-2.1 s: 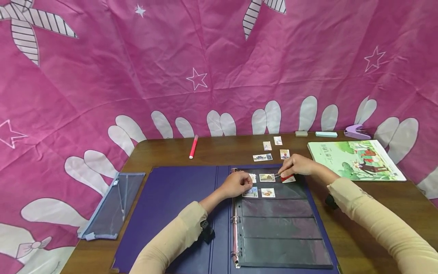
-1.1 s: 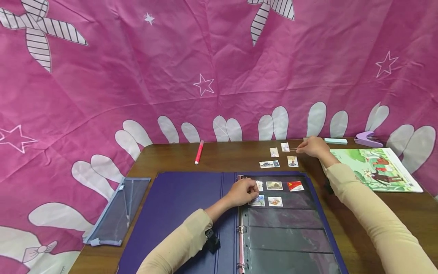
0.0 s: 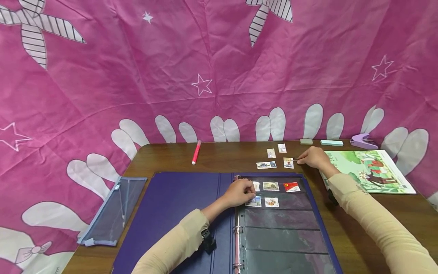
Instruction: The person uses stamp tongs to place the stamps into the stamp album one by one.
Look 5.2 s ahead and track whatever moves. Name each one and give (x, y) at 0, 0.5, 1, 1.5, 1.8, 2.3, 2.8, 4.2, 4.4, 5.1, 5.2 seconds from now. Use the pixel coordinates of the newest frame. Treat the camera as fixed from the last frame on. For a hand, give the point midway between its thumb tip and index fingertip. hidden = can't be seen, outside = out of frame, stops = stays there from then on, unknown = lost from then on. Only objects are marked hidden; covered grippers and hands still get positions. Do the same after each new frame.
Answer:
metal stamp tongs: (298, 160) (296, 159) (297, 164) (294, 163) (295, 163) (293, 156) (301, 176) (304, 191) (304, 190) (288, 165) (285, 163)
yellowish stamp with a figure: (288, 163) (285, 162) (285, 163) (283, 164) (284, 164) (283, 159) (290, 179) (292, 200) stops
left hand: (252, 196) (253, 196) (253, 196) (253, 196) (253, 196) (253, 195) (253, 195) (253, 194) (253, 194) (257, 210) (255, 214)
right hand: (297, 161) (296, 161) (297, 166) (294, 165) (295, 165) (295, 159) (301, 178) (304, 192) (303, 191) (287, 169) (285, 165)

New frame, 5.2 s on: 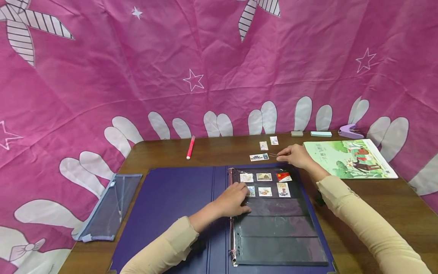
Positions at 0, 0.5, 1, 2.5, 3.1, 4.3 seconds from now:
metal stamp tongs: (276, 155) (273, 154) (273, 155) (273, 184) (278, 187) (267, 196)
wide blue and white stamp: (259, 157) (259, 157) (259, 157) (258, 187) (265, 194) (253, 203)
right hand: (276, 157) (273, 156) (271, 157) (270, 188) (278, 188) (266, 197)

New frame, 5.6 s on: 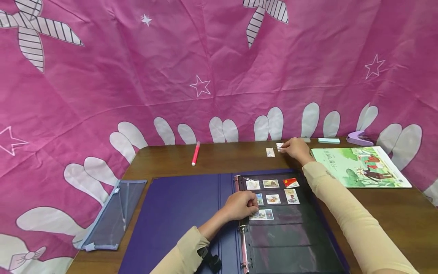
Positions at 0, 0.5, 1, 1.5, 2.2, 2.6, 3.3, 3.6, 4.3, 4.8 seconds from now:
metal stamp tongs: (281, 148) (278, 149) (278, 148) (284, 150) (290, 188) (290, 195) (293, 200) (292, 202) (292, 203) (287, 155)
beige stamp: (270, 152) (270, 152) (270, 151) (273, 153) (281, 195) (281, 202) (283, 208) (283, 210) stops
right hand: (279, 148) (276, 150) (277, 148) (282, 151) (291, 191) (291, 197) (292, 201) (291, 203) (292, 203) (287, 157)

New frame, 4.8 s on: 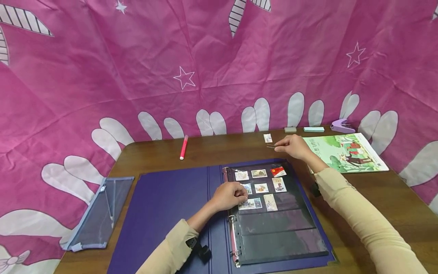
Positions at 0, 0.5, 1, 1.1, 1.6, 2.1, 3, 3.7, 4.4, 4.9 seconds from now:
metal stamp tongs: (274, 146) (275, 132) (276, 134) (276, 134) (276, 136) (274, 132) (285, 156) (295, 183) (296, 189) (297, 188)
white illustrated stamp: (268, 138) (268, 138) (268, 138) (268, 138) (267, 138) (266, 135) (273, 158) (286, 189) (287, 194) (289, 197)
right hand: (274, 148) (274, 134) (275, 135) (275, 136) (274, 138) (275, 134) (284, 157) (294, 186) (297, 191) (298, 190)

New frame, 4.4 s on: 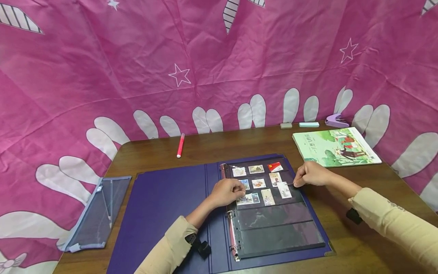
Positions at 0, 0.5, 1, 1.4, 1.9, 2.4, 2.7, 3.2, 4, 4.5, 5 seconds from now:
metal stamp tongs: (293, 184) (293, 184) (290, 184) (293, 183) (292, 184) (290, 184) (290, 184) (289, 183) (276, 149) (271, 141) (273, 140)
right hand: (293, 186) (294, 185) (290, 185) (293, 185) (293, 184) (292, 184) (290, 184) (289, 182) (276, 151) (270, 142) (271, 132)

